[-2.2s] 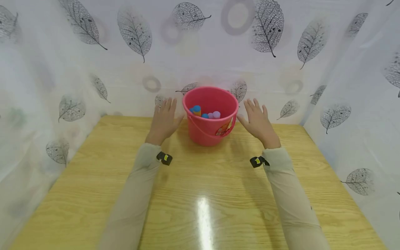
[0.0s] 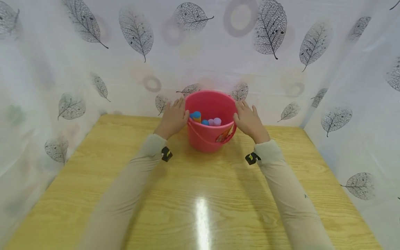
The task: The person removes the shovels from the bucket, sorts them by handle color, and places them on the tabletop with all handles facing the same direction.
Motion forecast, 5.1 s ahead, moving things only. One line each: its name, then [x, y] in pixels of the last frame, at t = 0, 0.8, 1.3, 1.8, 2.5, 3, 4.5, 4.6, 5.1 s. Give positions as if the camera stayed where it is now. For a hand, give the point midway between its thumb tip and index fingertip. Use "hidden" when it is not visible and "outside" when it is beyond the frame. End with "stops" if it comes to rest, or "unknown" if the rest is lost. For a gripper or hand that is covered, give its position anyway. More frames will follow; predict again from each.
pink plastic bucket: [211, 122] [210, 129] [210, 132] [210, 135] [211, 135] hidden [210, 141] stops
left hand: [186, 104] [184, 112] [184, 116] [183, 120] [183, 116] unknown

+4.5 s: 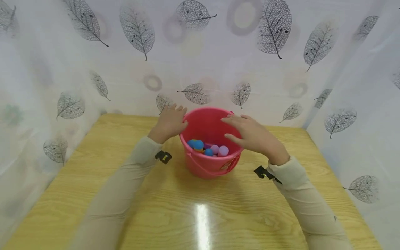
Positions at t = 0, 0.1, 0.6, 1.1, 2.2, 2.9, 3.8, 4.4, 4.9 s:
purple shovel with pink handle: [214, 149] [214, 149] [214, 149] [215, 150] [214, 144] [217, 140] [217, 139] [220, 134] [223, 127]
right hand: [223, 129] [221, 133] [214, 145] [211, 151] [215, 143] [216, 141] [222, 132] [229, 127] [233, 127]

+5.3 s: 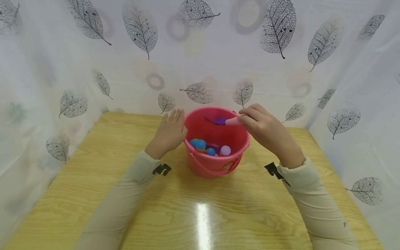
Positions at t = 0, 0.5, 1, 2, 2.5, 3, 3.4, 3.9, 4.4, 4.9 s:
purple shovel with pink handle: [228, 122] [232, 111] [237, 105] [263, 104] [271, 112] [273, 120] [275, 124] [275, 128] [273, 130] [271, 133]
right hand: [239, 122] [248, 116] [254, 114] [276, 115] [282, 123] [282, 129] [284, 133] [284, 136] [281, 138] [277, 139]

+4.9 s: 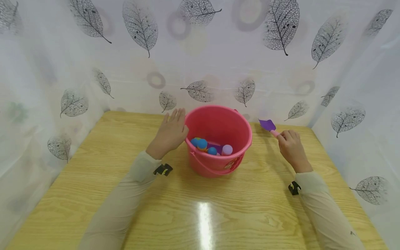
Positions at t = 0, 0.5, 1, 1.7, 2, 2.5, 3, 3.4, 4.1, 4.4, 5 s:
right hand: [279, 137] [278, 138] [277, 138] [271, 140] [273, 147] [274, 150] [275, 155] [273, 157] [271, 148] [273, 144] [269, 130]

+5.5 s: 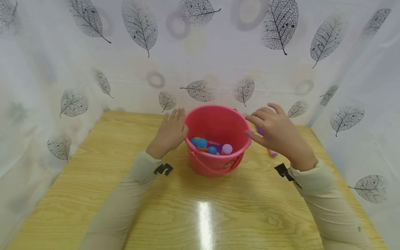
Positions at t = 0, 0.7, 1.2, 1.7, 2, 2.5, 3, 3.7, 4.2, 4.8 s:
right hand: [246, 126] [224, 141] [220, 149] [223, 145] [224, 144] [227, 146] [228, 145] [231, 141] [227, 144] [229, 144]

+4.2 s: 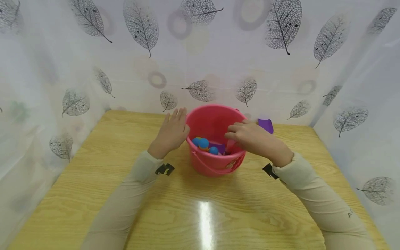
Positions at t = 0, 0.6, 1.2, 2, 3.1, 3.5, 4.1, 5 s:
purple shovel with pink handle: [229, 149] [229, 148] [235, 146] [240, 137] [231, 132] [230, 130] [232, 122] [244, 110]
right hand: [229, 144] [231, 145] [240, 138] [246, 134] [243, 132] [243, 132] [248, 127] [259, 117]

